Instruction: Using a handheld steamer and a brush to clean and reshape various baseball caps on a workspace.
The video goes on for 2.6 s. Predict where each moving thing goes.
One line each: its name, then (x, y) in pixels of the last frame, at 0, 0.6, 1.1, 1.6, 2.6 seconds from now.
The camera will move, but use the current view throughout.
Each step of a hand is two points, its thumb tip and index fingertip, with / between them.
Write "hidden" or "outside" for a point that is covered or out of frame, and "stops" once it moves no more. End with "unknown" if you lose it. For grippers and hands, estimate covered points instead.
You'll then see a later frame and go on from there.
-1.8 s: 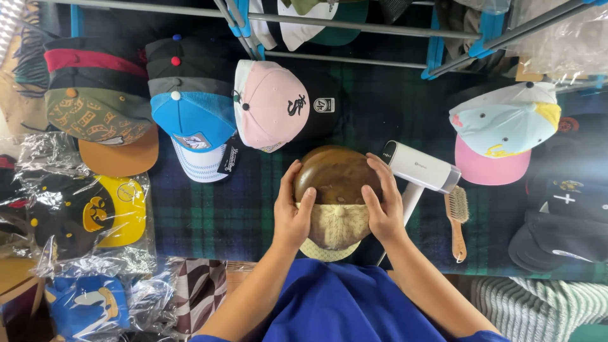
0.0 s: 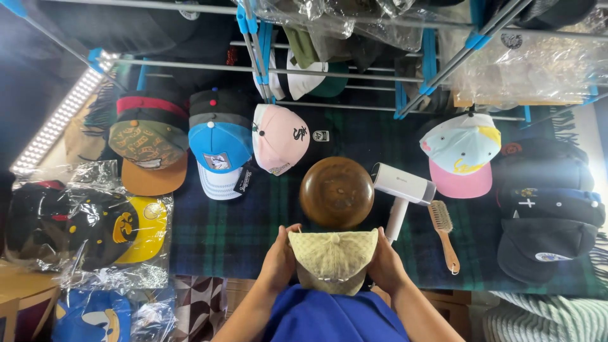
beige patterned baseball cap: (333, 258) (375, 231) (424, 237) (396, 237) (329, 125)
left hand: (283, 228)/(303, 230) (330, 215)/(351, 219) (387, 217)/(409, 219) (359, 218)/(383, 213) (268, 143)/(295, 140)
right hand: (380, 230)/(356, 230) (417, 203)/(393, 205) (463, 213)/(435, 211) (435, 211)/(406, 208) (367, 170)/(368, 154)

